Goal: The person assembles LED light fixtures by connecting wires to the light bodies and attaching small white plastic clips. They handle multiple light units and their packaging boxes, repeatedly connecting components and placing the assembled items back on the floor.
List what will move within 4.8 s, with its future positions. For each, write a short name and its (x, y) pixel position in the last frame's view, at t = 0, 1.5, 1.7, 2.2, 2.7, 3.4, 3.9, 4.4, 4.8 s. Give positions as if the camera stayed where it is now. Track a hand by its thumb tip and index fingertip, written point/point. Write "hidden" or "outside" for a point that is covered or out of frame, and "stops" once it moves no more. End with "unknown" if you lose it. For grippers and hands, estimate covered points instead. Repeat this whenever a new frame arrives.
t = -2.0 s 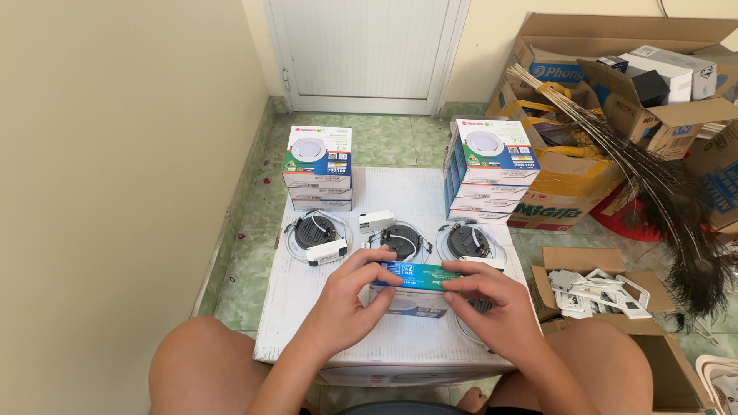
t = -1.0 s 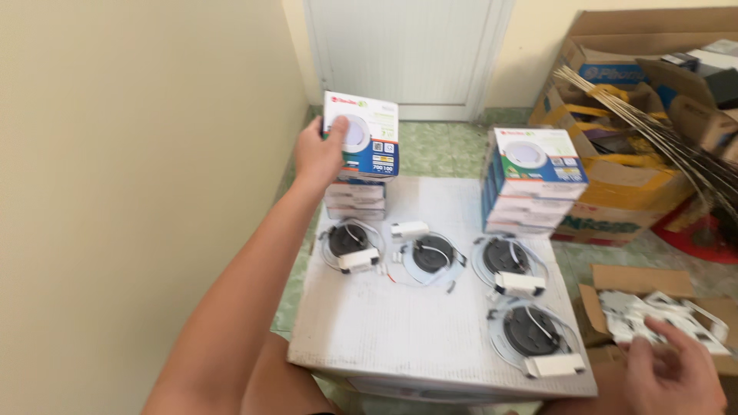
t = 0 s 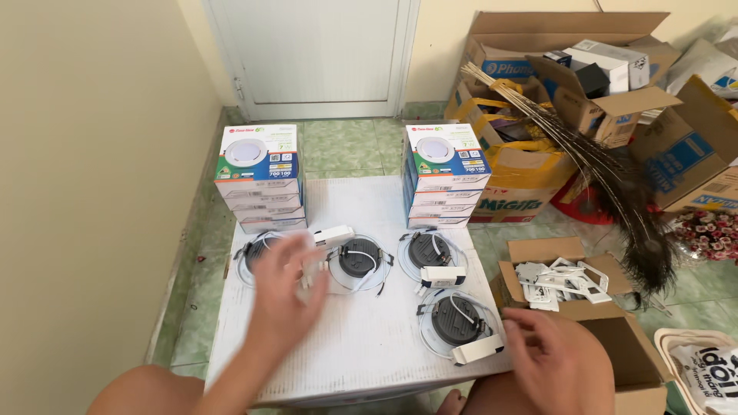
round white LED downlight: (455, 322) (374, 326) (379, 323) (360, 326) (384, 284) (387, 233) (401, 230) (398, 232) (394, 219)
white LED driver with dark ends: (477, 349) hidden hidden hidden (429, 336) (382, 302) (377, 277) (379, 289) (375, 296)
left hand: (325, 273)/(322, 252) (391, 367)/(358, 311) (390, 349)/(363, 307) (370, 340)/(339, 313) (346, 315)/(332, 291) (346, 256)/(339, 236) (342, 263)/(342, 240) (331, 260)/(340, 245) (333, 270)/(335, 214)
right hand: (509, 327)/(507, 314) (455, 355)/(423, 323) (472, 332)/(435, 310) (403, 351)/(403, 305) (424, 295)/(432, 267) (436, 250)/(437, 230) (450, 247)/(455, 222) (444, 249)/(450, 225) (457, 250)/(445, 203)

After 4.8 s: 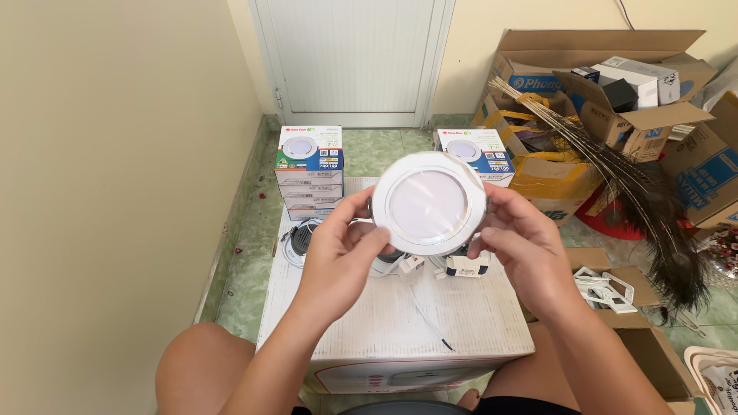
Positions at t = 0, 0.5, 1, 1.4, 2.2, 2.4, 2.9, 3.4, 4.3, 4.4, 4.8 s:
round white LED downlight: (428, 204) (438, 204) (433, 203) (433, 205) (448, 218) (453, 219) (481, 239) (476, 215) (417, 216) (413, 218) (407, 227)
white LED driver with dark ends: (412, 264) (412, 271) (416, 306) (429, 334) (424, 282) (412, 284) (413, 288) (413, 291) (450, 271) (445, 279) (442, 286)
left hand: (380, 237)/(382, 193) (399, 224)/(384, 181) (399, 212)/(399, 214) (400, 212)/(397, 234) (407, 230)/(404, 209) (413, 231)/(410, 208) (477, 242)/(482, 213) (433, 218)/(434, 195) (400, 238)/(379, 204) (409, 244)/(384, 211) (424, 240)/(391, 209)
right hand: (483, 228)/(474, 189) (475, 210)/(473, 189) (479, 204)/(470, 220) (484, 205)/(470, 231) (488, 225)/(480, 209) (481, 233)/(481, 213) (452, 248)/(451, 221) (486, 230)/(486, 214) (450, 218)/(452, 195) (438, 213)/(442, 192) (420, 229)/(423, 210)

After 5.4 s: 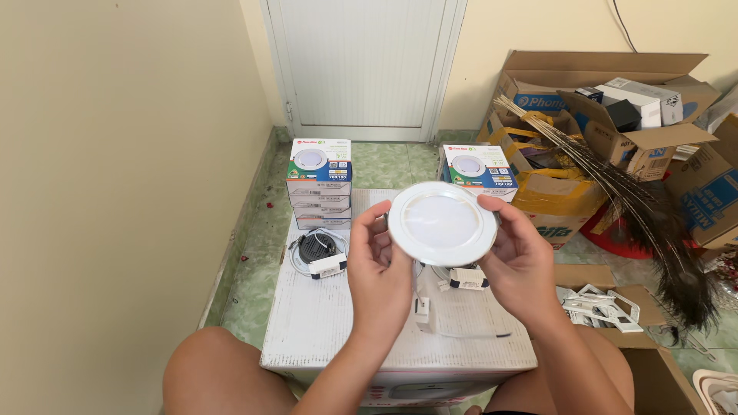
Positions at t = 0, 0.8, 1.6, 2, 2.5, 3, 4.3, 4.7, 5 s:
round white LED downlight: (442, 224) (440, 223) (443, 206) (448, 212) (444, 220) (442, 216) (443, 211) (437, 218) (436, 218)
white LED driver with dark ends: (422, 309) (413, 329) (417, 312) (425, 313) (424, 348) (427, 313) (423, 291) (423, 309) (428, 305)
left hand: (406, 233)/(390, 204) (417, 241)/(396, 222) (425, 232)/(396, 202) (426, 235)/(399, 201) (426, 235)/(393, 198) (397, 229)/(397, 205) (411, 233)/(411, 225) (406, 248)/(409, 247) (421, 250)/(417, 248)
right hand: (469, 245)/(484, 202) (477, 228)/(472, 234) (478, 229)/(482, 205) (475, 237)/(491, 195) (491, 225)/(499, 199) (506, 221)/(481, 214) (478, 236)/(488, 205) (477, 231)/(469, 240) (472, 234)/(462, 247)

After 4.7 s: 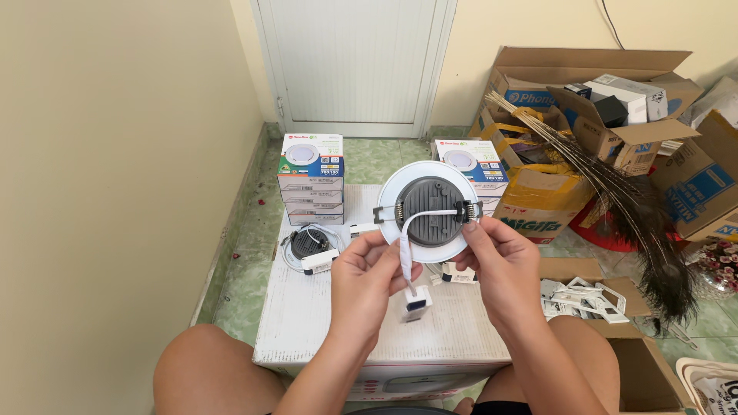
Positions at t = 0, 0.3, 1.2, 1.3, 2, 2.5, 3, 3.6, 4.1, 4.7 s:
round white LED downlight: (429, 211) (428, 211) (446, 210) (432, 203) (430, 201) (403, 219) (422, 220) (414, 269) (352, 304) (352, 304)
white LED driver with dark ends: (416, 303) (421, 299) (436, 307) (437, 297) (414, 304) (430, 337) (404, 320) (387, 344) (391, 303) (393, 303)
left hand: (399, 242)/(401, 242) (414, 244)/(409, 242) (436, 246)/(431, 238) (418, 236)/(414, 236) (392, 225)/(396, 218) (413, 250)/(422, 222) (390, 245)/(390, 250) (412, 327)/(396, 321) (378, 284)/(405, 271) (378, 282)/(403, 273)
right hand: (468, 225)/(461, 234) (464, 228)/(454, 242) (455, 232)/(462, 237) (470, 221)/(464, 230) (460, 233)/(459, 228) (399, 270)/(413, 247) (456, 247)/(471, 249) (436, 289)/(438, 283) (395, 330)/(389, 325) (427, 330)/(417, 325)

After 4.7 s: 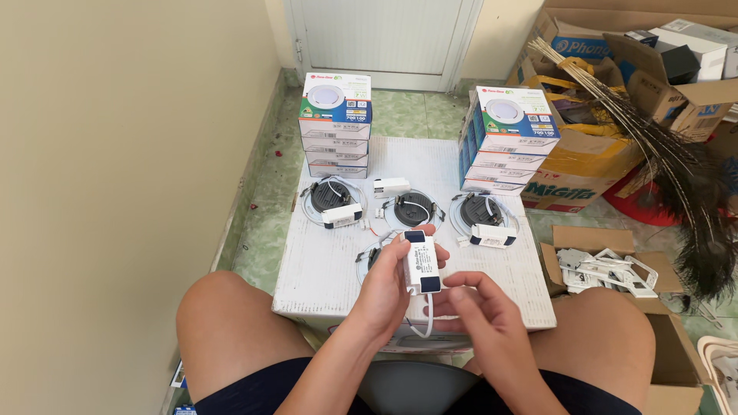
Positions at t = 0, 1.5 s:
white LED driver with dark ends: (421, 262) (442, 274)
left hand: (407, 239)/(434, 231) (430, 259)/(435, 244)

